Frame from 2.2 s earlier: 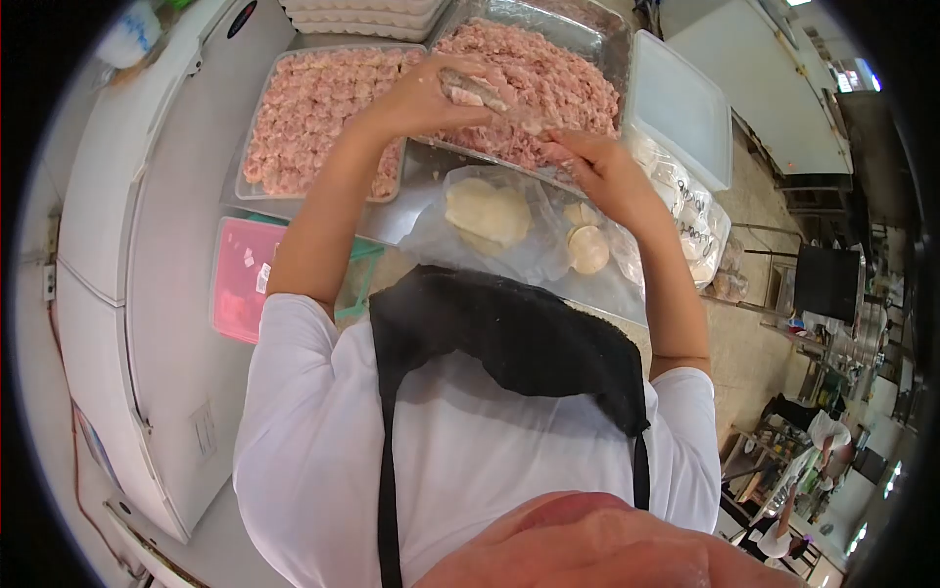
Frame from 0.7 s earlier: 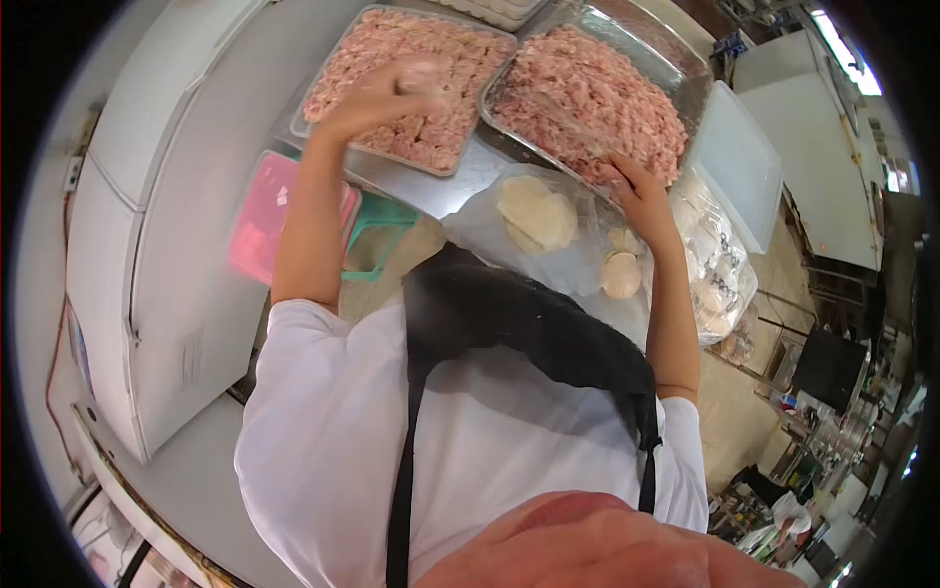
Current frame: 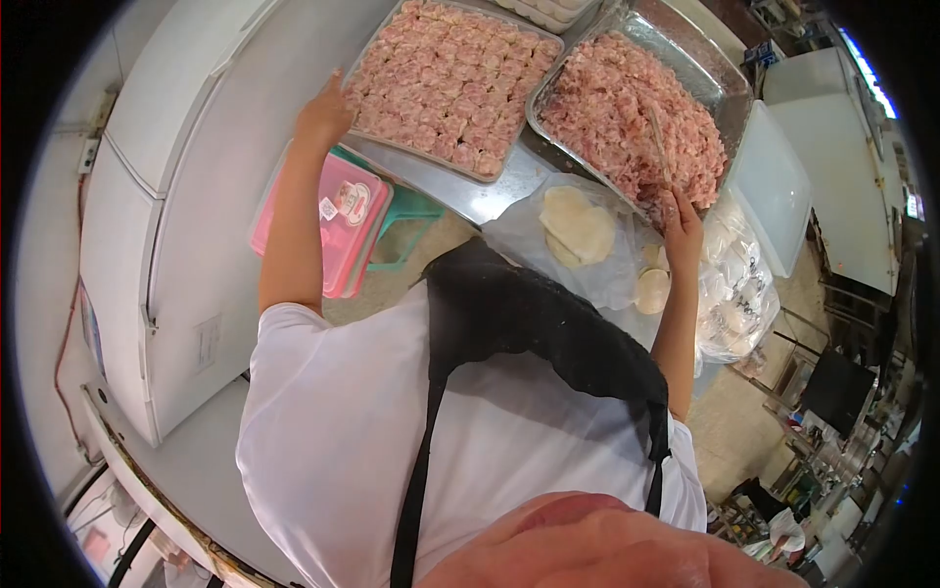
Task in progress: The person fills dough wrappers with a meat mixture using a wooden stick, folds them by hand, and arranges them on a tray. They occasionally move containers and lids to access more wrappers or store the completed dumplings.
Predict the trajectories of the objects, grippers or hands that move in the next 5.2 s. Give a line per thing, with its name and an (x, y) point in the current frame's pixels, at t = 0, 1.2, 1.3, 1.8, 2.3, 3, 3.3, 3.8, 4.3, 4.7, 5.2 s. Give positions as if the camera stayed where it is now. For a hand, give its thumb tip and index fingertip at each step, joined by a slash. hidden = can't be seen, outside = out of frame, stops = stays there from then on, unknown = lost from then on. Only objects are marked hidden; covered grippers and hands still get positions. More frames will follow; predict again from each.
wooden stick: (660, 148) (640, 152) (629, 157) hidden hidden hidden hidden hidden hidden hidden hidden
clear plastic lid with white labels: (323, 220) (323, 220) (323, 220) (319, 225) (324, 215) (313, 214) (316, 213) (285, 225) (414, 99) (426, 85) (402, 81)
left hand: (347, 103)/(336, 69) (303, 140)/(295, 121) (298, 174)/(285, 161) (307, 277)/(292, 279) (311, 272)/(305, 268) (307, 271)/(294, 267) (310, 273)/(306, 267) (268, 275)/(275, 267) (309, 91)/(312, 85) (347, 65)/(346, 58) (337, 38)/(341, 33)
right hand: (666, 198)/(665, 187) (666, 203)/(671, 183) (662, 201)/(666, 184) (581, 225)/(581, 205) (367, 248)/(361, 236) (370, 223)/(364, 201) (372, 187)/(375, 172) (314, 199)/(311, 188) (496, 164)/(508, 153) (483, 131)/(493, 136) (458, 114)/(474, 127)

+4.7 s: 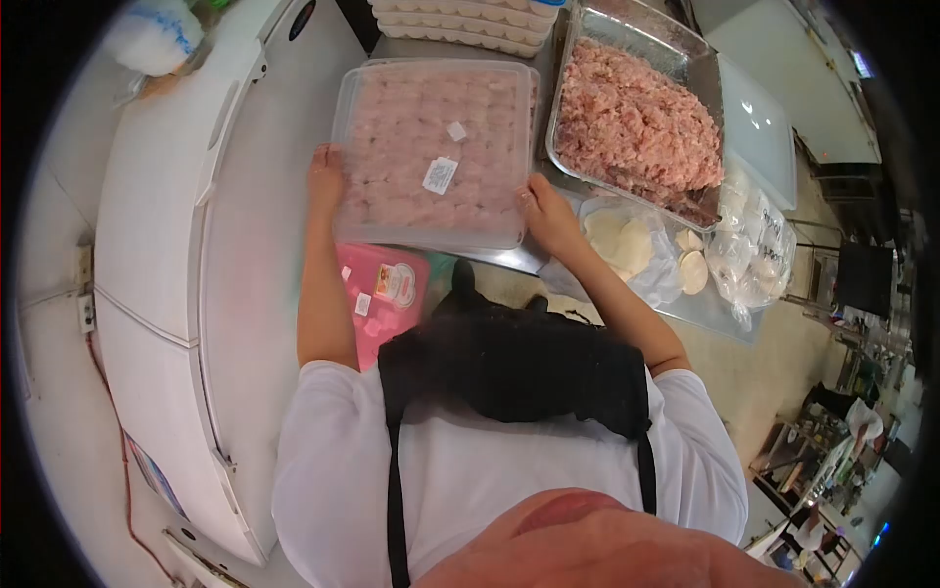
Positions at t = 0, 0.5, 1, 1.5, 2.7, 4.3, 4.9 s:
clear tray filled with dumplings: (438, 150) (438, 150) (438, 150) (438, 150) (406, 167) hidden hidden
clear plastic lid with white labels: (433, 153) (404, 155) (405, 160) (419, 156) (400, 163) hidden hidden
left hand: (341, 154)/(334, 146) (318, 128)/(318, 120) (318, 118)/(316, 121) (343, 63)/(343, 64) (303, 196)/(308, 200) outside (351, 365)/(342, 375)
right hand: (519, 190)/(526, 190) (489, 181)/(506, 187) (464, 94)/(478, 69) (460, 85)/(477, 64) (480, 204)/(500, 162) (600, 11)/(606, 8) (581, 389)/(559, 371)

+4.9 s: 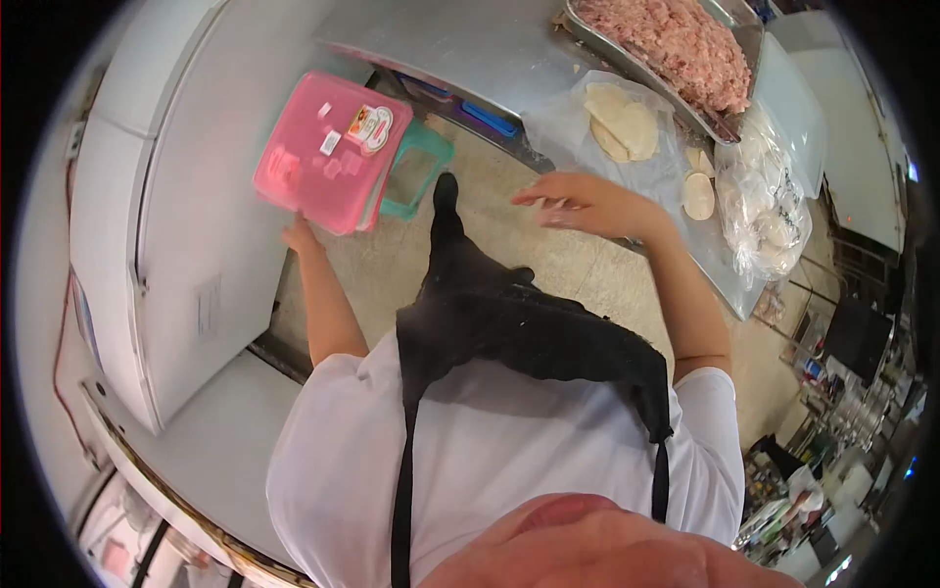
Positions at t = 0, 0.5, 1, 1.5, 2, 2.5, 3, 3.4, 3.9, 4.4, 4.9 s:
stack of pink plastic lids: (333, 153) (328, 150) (333, 171) (303, 134) (607, 86) (625, 107) (418, 109) outside hidden hidden hidden
empty clear plastic tray: (790, 115) (790, 115) (790, 115) (790, 115) (790, 115) (790, 115) (778, 99) (799, 117) (803, 129) (812, 101) (450, 5)
left hand: (298, 207)/(287, 222) (310, 208)/(322, 199) (289, 219)/(304, 202) (219, 207)/(235, 183) (444, 41)/(456, 34) (506, 179)/(509, 148) (355, 277)/(344, 233) outside unknown
right hand: (542, 222)/(519, 200) (365, 122)/(383, 88) (368, 145)/(393, 155) (374, 189)/(395, 129) (702, 212)/(693, 177) (814, 158)/(826, 156) (812, 177)/(814, 180) (846, 184)/(844, 189) (853, 188)/(851, 194) (881, 218)/(883, 194) (598, 71)/(607, 27)

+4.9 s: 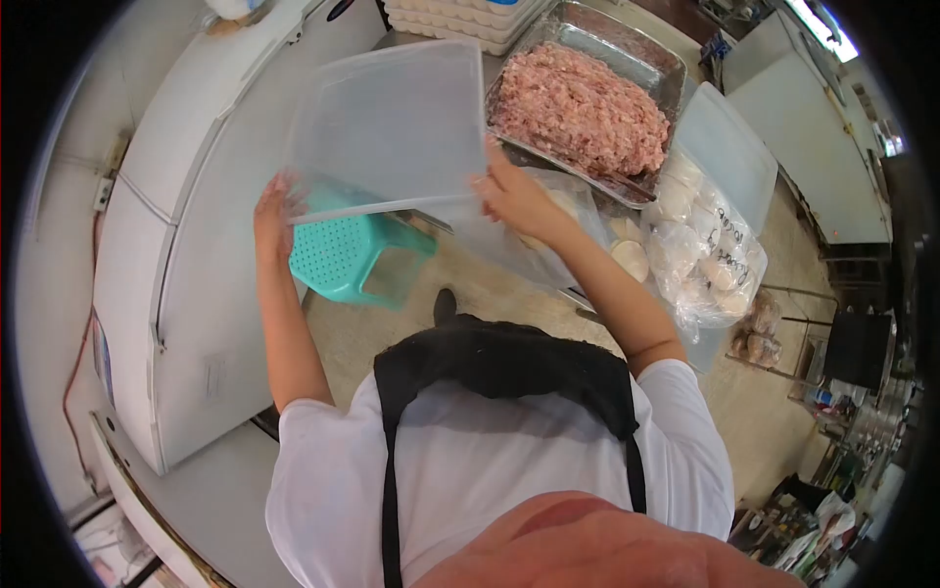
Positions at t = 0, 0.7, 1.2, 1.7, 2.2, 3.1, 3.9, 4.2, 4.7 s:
empty clear plastic tray: (386, 132) (398, 114) stops
teal plastic stool: (350, 253) (350, 253) (371, 281) (374, 274) (368, 251) (451, 322) hidden hidden hidden
metal pan of minced meat: (586, 101) (586, 101) (586, 101) (586, 101) (586, 101) (586, 101) (582, 119) stops
left hand: (282, 181)/(285, 171) (286, 156)/(274, 156) (330, 272)/(340, 268) (351, 269)/(365, 258) (347, 260)/(361, 248) (451, 274)/(450, 275) (397, 251)/(399, 253) (352, 264)/(352, 264) (301, 179)/(291, 173)
right hand: (473, 182)/(488, 136) (631, 251)/(635, 245) (623, 309)/(630, 315) (625, 310)/(629, 312) (625, 317)/(633, 314) (631, 311)/(633, 312) (682, 106)/(687, 101) (684, 114)/(681, 104) (682, 99)/(683, 92)

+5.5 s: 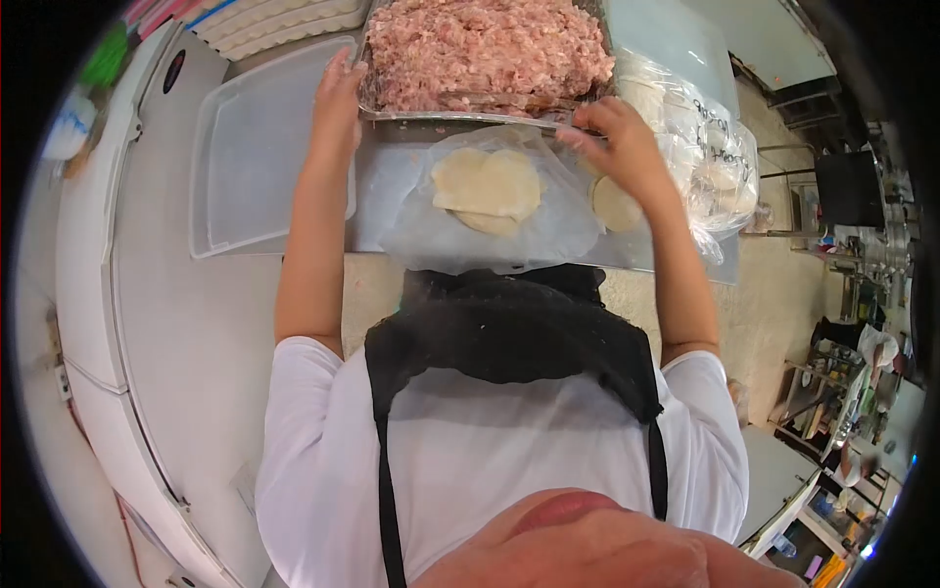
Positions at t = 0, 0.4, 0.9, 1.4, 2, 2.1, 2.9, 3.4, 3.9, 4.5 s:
empty clear plastic tray: (272, 150) (272, 150) (272, 150) (272, 150) (267, 127) (268, 127) (275, 126) stops
small stack of round dough wrappers: (615, 203) (615, 203) (615, 203) (615, 203) (615, 203) (615, 203) (615, 203) (609, 190) (719, 173) (534, 194)
loose bunch of round dough wrappers: (486, 188) (486, 188) (486, 188) (486, 188) (459, 179) (461, 177) (499, 153) (519, 183) (521, 182) (498, 183)
left hand: (363, 64)/(350, 49) (368, 89)/(343, 64) (365, 80)/(344, 55) (351, 158)/(331, 122) (337, 181)/(343, 145) (338, 176)/(343, 142) (457, 175)/(458, 146) (507, 199)/(509, 164) (524, 207)/(535, 167) (503, 198)/(506, 173)
right hand: (572, 135)/(581, 119) (575, 128)/(590, 118) (568, 139)/(583, 128) (562, 179)/(573, 158) (474, 221)/(459, 179) (467, 217)/(450, 178) (527, 182)/(523, 152) (593, 187)/(595, 162) (733, 163)/(739, 159) (580, 198)/(584, 166)

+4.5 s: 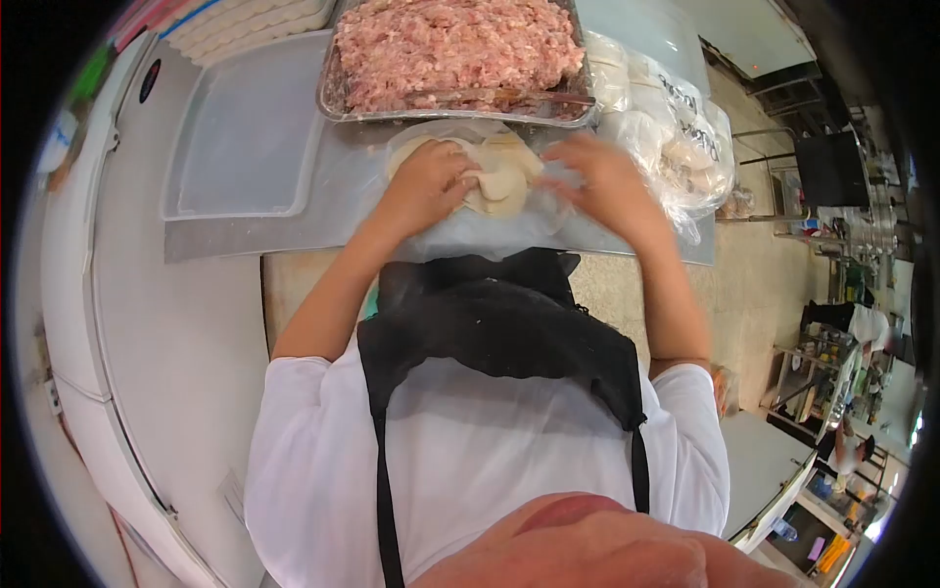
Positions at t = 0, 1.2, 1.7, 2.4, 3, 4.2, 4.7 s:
wooden stick: (508, 100) (508, 100) (508, 100) (502, 52) (493, 59) (480, 52) (492, 66)
loose bunch of round dough wrappers: (467, 176) (456, 176) (462, 169) (403, 129) (453, 134) (433, 153) (411, 141)
left hand: (472, 191)/(474, 166) (452, 192)/(452, 171) (454, 160)/(456, 142) (372, 104)/(410, 93) (411, 102)/(455, 92) (424, 141)/(425, 126) (397, 133)/(417, 114)
right hand: (548, 186)/(551, 153) (517, 171)/(518, 153) (511, 158)/(510, 162) (552, 79)/(545, 68) (487, 124)/(489, 132) (447, 131)/(453, 120) (531, 115)/(522, 102)

